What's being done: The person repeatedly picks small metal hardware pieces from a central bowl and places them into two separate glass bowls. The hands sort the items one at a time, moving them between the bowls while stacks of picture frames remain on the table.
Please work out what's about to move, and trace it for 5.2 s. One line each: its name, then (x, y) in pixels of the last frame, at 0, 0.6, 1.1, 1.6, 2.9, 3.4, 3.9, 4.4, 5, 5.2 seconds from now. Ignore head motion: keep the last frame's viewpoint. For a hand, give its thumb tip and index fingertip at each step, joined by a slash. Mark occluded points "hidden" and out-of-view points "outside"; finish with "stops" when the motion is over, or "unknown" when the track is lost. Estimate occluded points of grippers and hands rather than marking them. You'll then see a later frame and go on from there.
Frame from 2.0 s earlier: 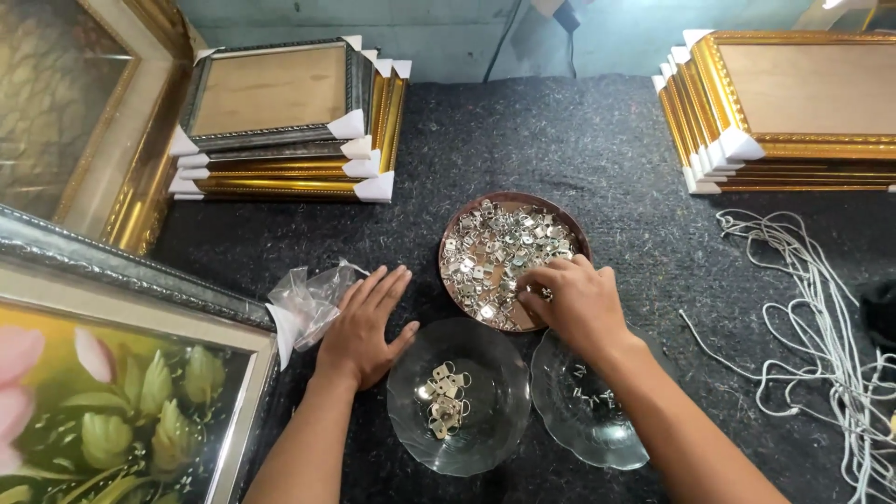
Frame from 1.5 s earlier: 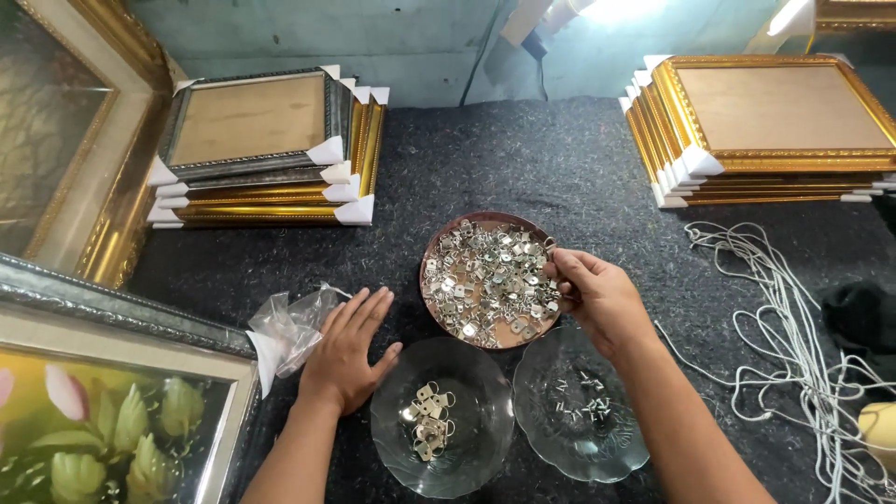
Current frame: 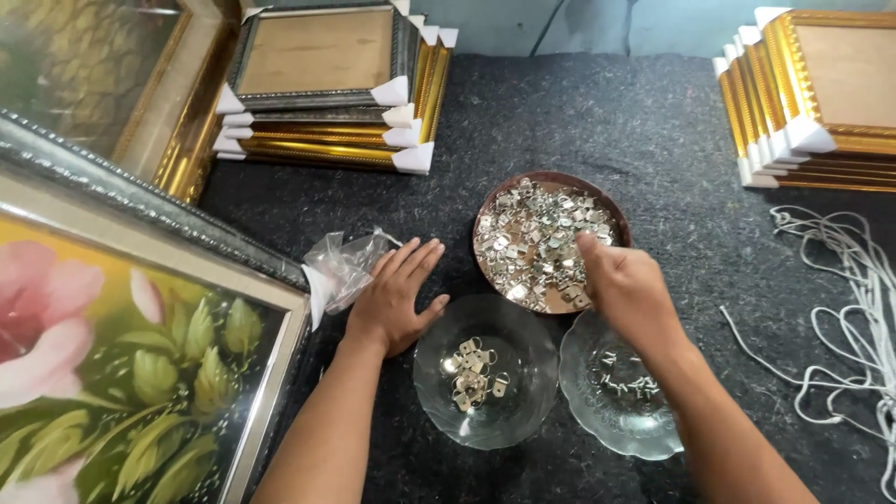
small metal D-ring hanger: hidden hidden hidden hidden hidden (589, 223) (610, 229) (522, 297) hidden hidden
right hand: (577, 241)/(586, 299) (567, 255)/(569, 250) (574, 236)/(576, 233) (586, 226)/(581, 247) (585, 259)/(579, 240) (594, 229)/(587, 216) (623, 249)/(601, 225) (547, 295)/(518, 282) (570, 253)/(555, 247) (608, 230)/(604, 218)

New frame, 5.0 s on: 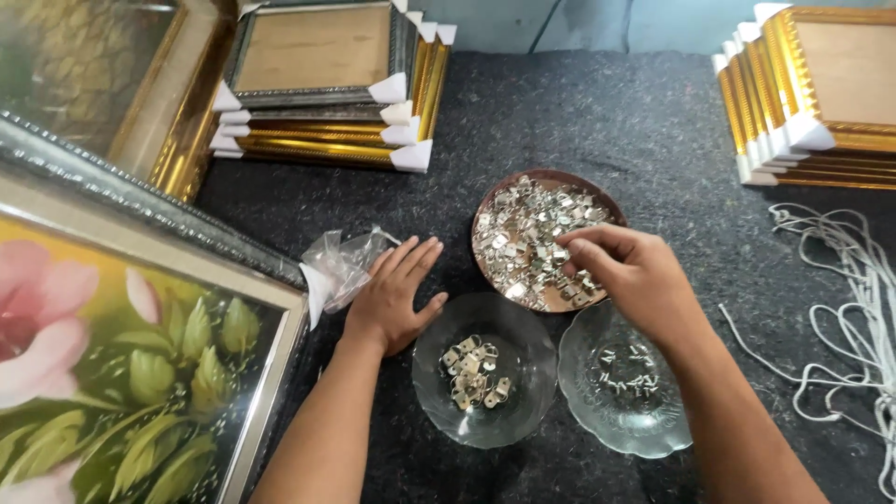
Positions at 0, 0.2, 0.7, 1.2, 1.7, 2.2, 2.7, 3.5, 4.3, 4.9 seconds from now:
small metal D-ring hanger: hidden hidden (567, 250) (610, 226) (550, 253) (516, 279) hidden hidden hidden hidden
small metal D-ring hanger: hidden hidden hidden hidden hidden hidden hidden (611, 225) (515, 295) hidden
right hand: (569, 251)/(553, 245) (607, 228)/(603, 217) (565, 251)/(571, 244) (622, 226)/(609, 223) (566, 249)/(552, 244) (533, 272)/(513, 266) (613, 236)/(617, 227) (615, 228)/(609, 214) (530, 298)/(508, 276) (587, 238)/(570, 226)

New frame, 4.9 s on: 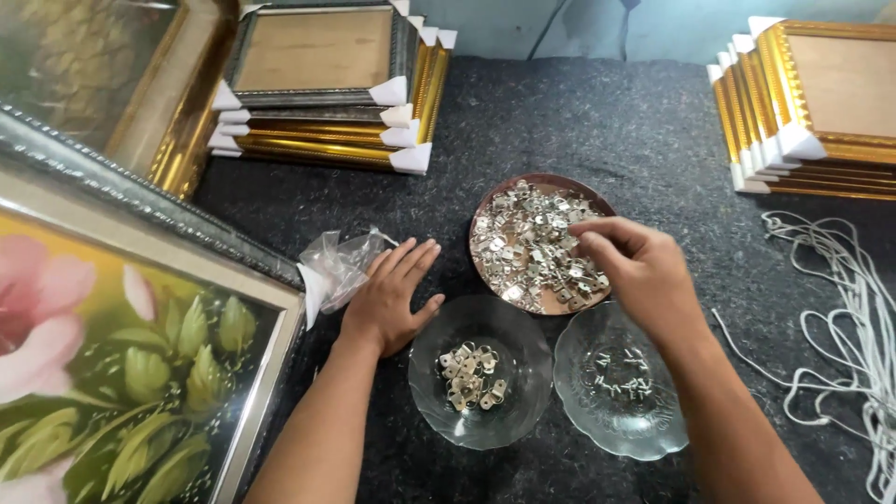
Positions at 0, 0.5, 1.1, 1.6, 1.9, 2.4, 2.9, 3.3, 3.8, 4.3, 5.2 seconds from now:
small metal D-ring hanger: hidden hidden (602, 225) (558, 255) (515, 291) hidden hidden hidden hidden hidden hidden
right hand: (583, 242)/(566, 230) (584, 264)/(590, 254) (607, 233)/(606, 216) (572, 262)/(558, 235) (525, 298)/(510, 271) (583, 236)/(584, 221) (568, 261)/(572, 255) (605, 216)/(599, 205) (597, 220)/(590, 206) (545, 294)/(533, 280) (707, 309)/(706, 299)

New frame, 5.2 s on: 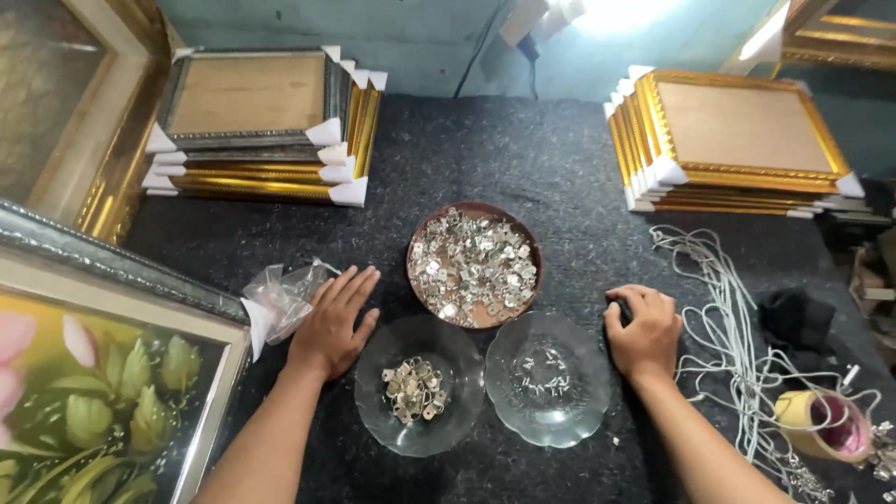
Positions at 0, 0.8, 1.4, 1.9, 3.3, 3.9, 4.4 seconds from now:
small metal D-ring hanger: hidden hidden (450, 250) (458, 289) (397, 342) hidden hidden
left hand: (376, 310)/(380, 274) (462, 265)/(454, 269) (453, 251)/(452, 249) (452, 292)/(451, 285) (392, 353)/(386, 326) (440, 268)/(441, 259) (471, 246)/(471, 249)

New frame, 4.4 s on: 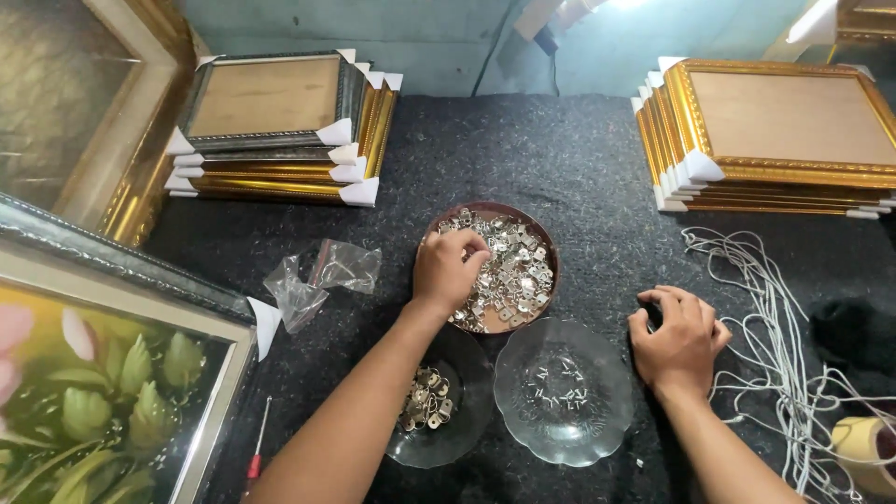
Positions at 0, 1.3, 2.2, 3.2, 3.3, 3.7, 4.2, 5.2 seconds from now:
small metal D-ring hanger: hidden hidden hidden (438, 282) (432, 321) (401, 383) hidden hidden
left hand: (484, 252)/(484, 255) (399, 329)/(398, 308) (463, 248)/(461, 248) (438, 290)/(438, 283) (432, 330)/(429, 313) (402, 393)/(398, 351) (382, 367)/(384, 318) (503, 281)/(506, 278)

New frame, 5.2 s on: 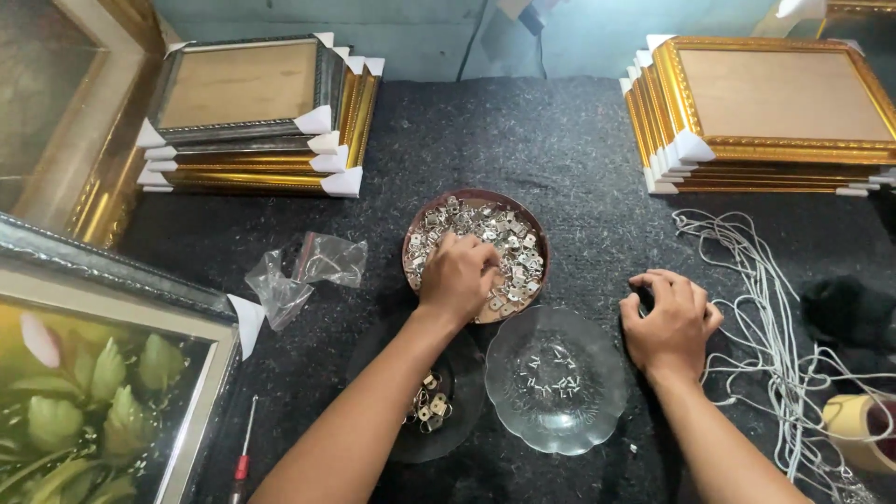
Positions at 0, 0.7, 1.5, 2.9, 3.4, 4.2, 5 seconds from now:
small metal D-ring hanger: hidden hidden hidden hidden (467, 262) (388, 338) hidden
left hand: (492, 270)/(495, 266) (511, 274)/(511, 270) (485, 249)/(475, 243) (463, 301)/(444, 300) (466, 261)/(462, 267) (380, 335)/(375, 337) (431, 360)/(415, 319)

